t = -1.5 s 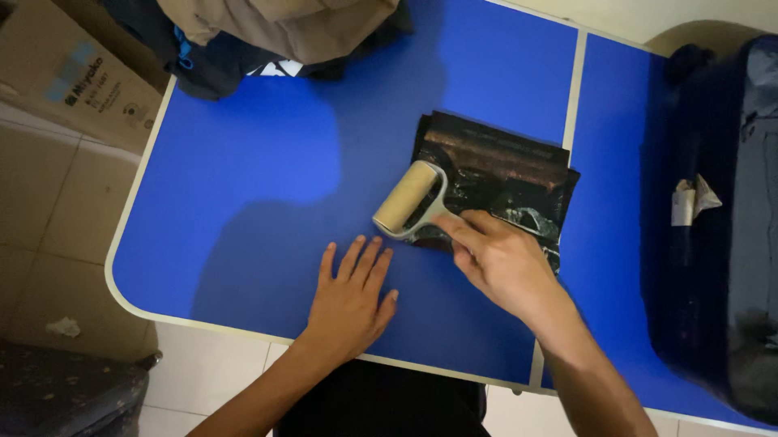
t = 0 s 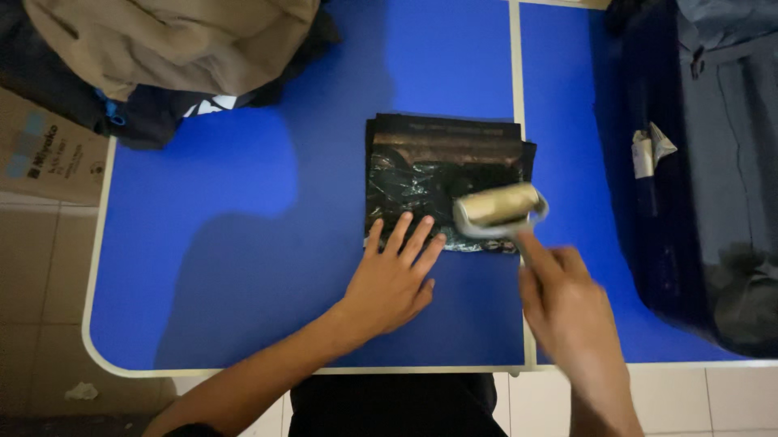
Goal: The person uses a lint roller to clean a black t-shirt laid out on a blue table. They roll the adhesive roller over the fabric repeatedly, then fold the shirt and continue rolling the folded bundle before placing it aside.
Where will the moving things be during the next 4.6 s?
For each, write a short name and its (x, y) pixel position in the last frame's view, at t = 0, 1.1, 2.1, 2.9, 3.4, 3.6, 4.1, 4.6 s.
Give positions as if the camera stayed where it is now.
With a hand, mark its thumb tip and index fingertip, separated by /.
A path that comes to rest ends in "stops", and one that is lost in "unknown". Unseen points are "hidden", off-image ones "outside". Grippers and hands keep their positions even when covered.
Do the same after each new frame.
lint roller with grey handle: (501, 210) (508, 152) (520, 172) (529, 220) (503, 218) (477, 222) (478, 232) (463, 246)
left hand: (431, 284)/(440, 237) (442, 283)/(452, 236) (446, 178)/(459, 146) (458, 176)/(467, 135) (457, 168)/(470, 135) (456, 166)/(470, 134) (451, 196)/(463, 146) (452, 210)/(462, 142)
right hand: (524, 268)/(522, 231) (530, 203)/(531, 168) (551, 222)/(551, 185) (615, 265)/(602, 217) (577, 213)/(546, 195) (553, 217)/(519, 198) (555, 227)/(517, 210) (537, 239)/(501, 223)

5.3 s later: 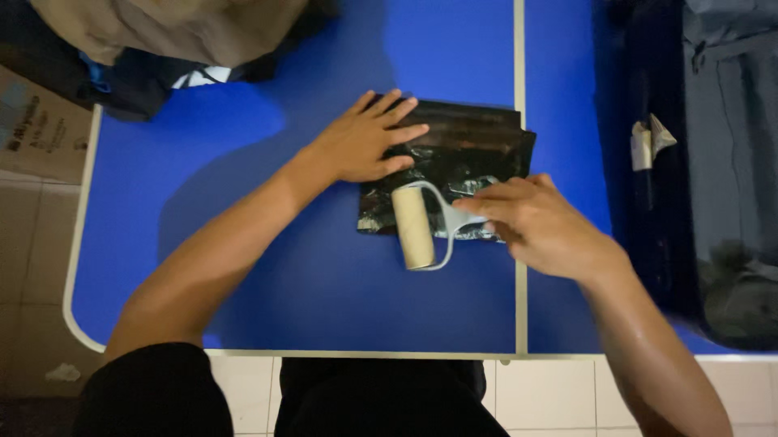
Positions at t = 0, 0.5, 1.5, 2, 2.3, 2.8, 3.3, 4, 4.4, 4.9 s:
lint roller with grey handle: (419, 226) (464, 196) (558, 176) (554, 172) (551, 152) (576, 151) (575, 159) (552, 170) (552, 117) (529, 207)
left hand: (409, 164)/(423, 127) (428, 155)/(438, 123) (473, 159)/(488, 126) (480, 188)/(490, 145) (487, 265)/(511, 219) (492, 272)/(512, 224) (490, 275)/(513, 227) (479, 286)/(501, 235) (476, 287)/(500, 236) (463, 301)/(483, 246)
right hand: (495, 230)/(458, 207) (534, 240)/(514, 199) (600, 236)/(601, 200) (581, 225)/(582, 192) (564, 202)/(568, 170) (587, 200)/(584, 171) (582, 204)/(583, 178) (564, 218)/(567, 186) (560, 160)/(564, 133) (550, 264)/(549, 228)

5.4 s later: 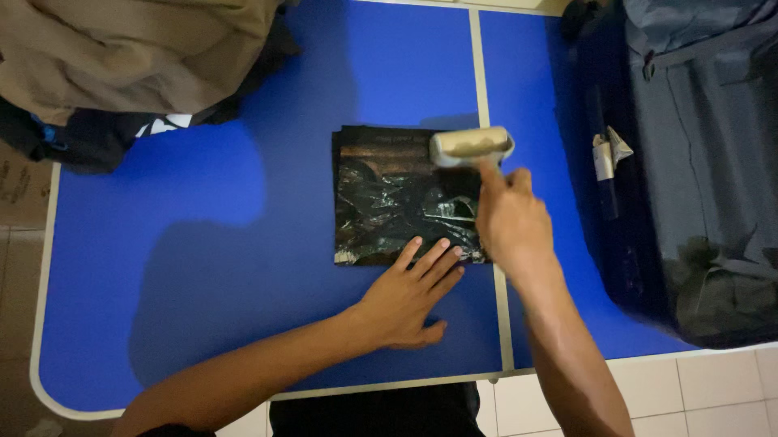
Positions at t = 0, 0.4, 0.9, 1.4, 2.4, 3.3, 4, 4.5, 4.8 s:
lint roller with grey handle: (472, 147) (470, 199) (446, 188) (429, 128) (411, 161) (385, 189) (358, 157) (356, 187) (343, 161)
left hand: (442, 327)/(457, 269) (395, 297)/(390, 238) (365, 306)/(359, 250) (367, 305)/(359, 251) (346, 115)/(343, 118) (347, 127)/(338, 124) (339, 113)/(333, 113) (313, 249)/(318, 220) (316, 279)/(322, 237)
right hand: (491, 187)/(485, 157) (505, 262)/(497, 218) (464, 242)/(461, 205) (445, 178)/(442, 139) (428, 218)/(424, 172) (409, 249)/(400, 206) (386, 212)/(378, 171) (383, 240)/(372, 206) (368, 218)/(357, 173)

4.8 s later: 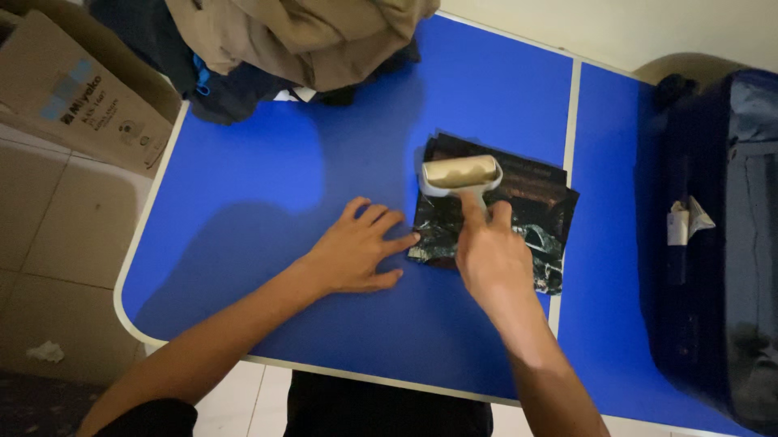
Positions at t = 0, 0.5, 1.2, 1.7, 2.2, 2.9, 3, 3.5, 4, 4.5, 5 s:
lint roller with grey handle: (461, 175) (459, 168) (466, 158) (453, 203) (462, 198) (453, 168) (476, 171) (629, 236) (638, 253) (652, 252) (654, 251)
left hand: (397, 275)/(413, 238) (396, 292)/(415, 247) (394, 303)/(414, 251) (391, 319)/(407, 266) (391, 321)/(405, 265) (396, 320)/(409, 264) (402, 313)/(409, 262) (425, 283)/(439, 251) (517, 306)/(537, 263) (539, 291)/(554, 255) (554, 281)/(568, 247)
right hand: (468, 232)/(470, 189) (474, 223)/(471, 185) (477, 210)/(474, 177) (458, 263)/(460, 226) (469, 258)/(481, 223) (453, 218)/(462, 185) (479, 226)/(488, 191) (617, 284)/(636, 261) (615, 301)/(634, 281) (612, 301)/(647, 285) (563, 265)/(538, 254)

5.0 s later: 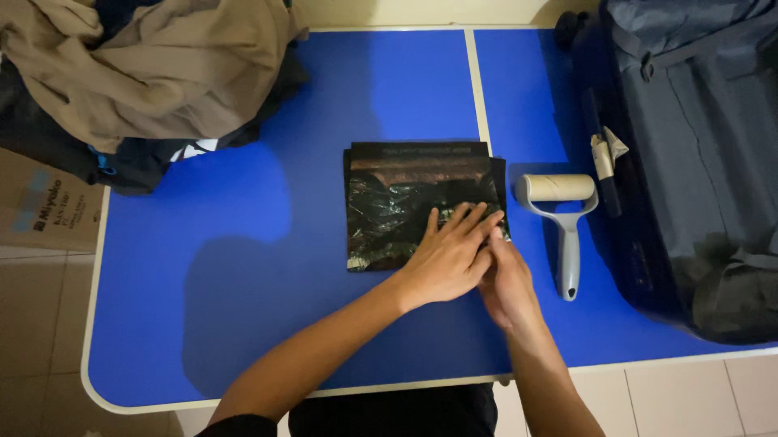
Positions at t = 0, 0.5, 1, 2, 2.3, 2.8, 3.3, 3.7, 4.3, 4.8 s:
folded black printed t-shirt: (424, 205) (425, 199) (406, 142) (418, 201) (423, 207) (415, 212) stops
left hand: (488, 251)/(495, 212) (448, 166)/(417, 140) (388, 162)/(413, 145) (328, 163)/(358, 151) (356, 184)/(349, 163) (342, 173)/(329, 155) (341, 156)/(334, 149) (348, 156)/(346, 148) (447, 256)/(463, 227) (356, 157)/(351, 150)
right hand: (499, 231)/(477, 227) (489, 229)/(477, 214) (392, 209)/(403, 159) (487, 196)/(482, 177) (470, 199)/(475, 174) (479, 193)/(485, 172) (490, 175)/(500, 156) (488, 158)/(490, 147) (496, 152)/(490, 142) (368, 257)/(370, 205)

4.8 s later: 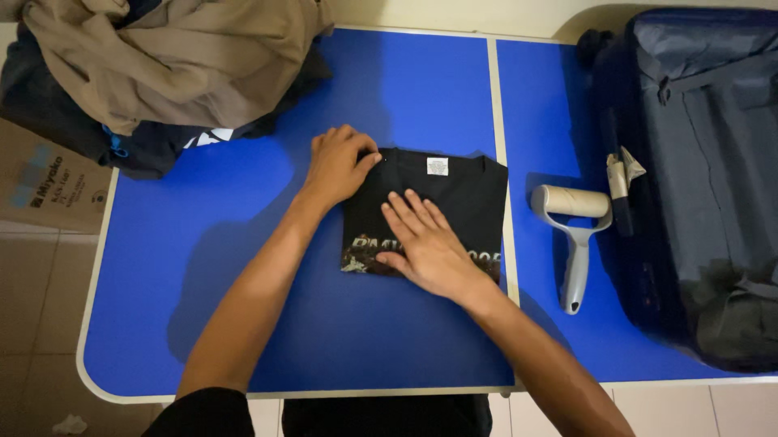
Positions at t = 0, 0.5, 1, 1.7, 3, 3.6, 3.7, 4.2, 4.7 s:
lint roller with grey handle: (574, 209) (574, 209) (574, 209) (558, 206) (394, 151) (396, 134) (402, 132) (388, 166) (372, 138)
left hand: (376, 158)/(371, 151) (376, 150)/(370, 147) (382, 155)/(375, 148) (392, 299)/(389, 253) (364, 157)/(357, 157) (361, 158)/(355, 157) (358, 158)/(353, 157) (351, 161)/(346, 160) (349, 162)/(346, 157)
right hand: (381, 257)/(387, 206) (379, 260)/(383, 210) (436, 250)/(439, 213) (574, 269)/(592, 236) (438, 195)/(418, 156) (435, 168)/(423, 137) (442, 169)/(430, 135) (433, 197)/(418, 168) (412, 167)/(402, 141)

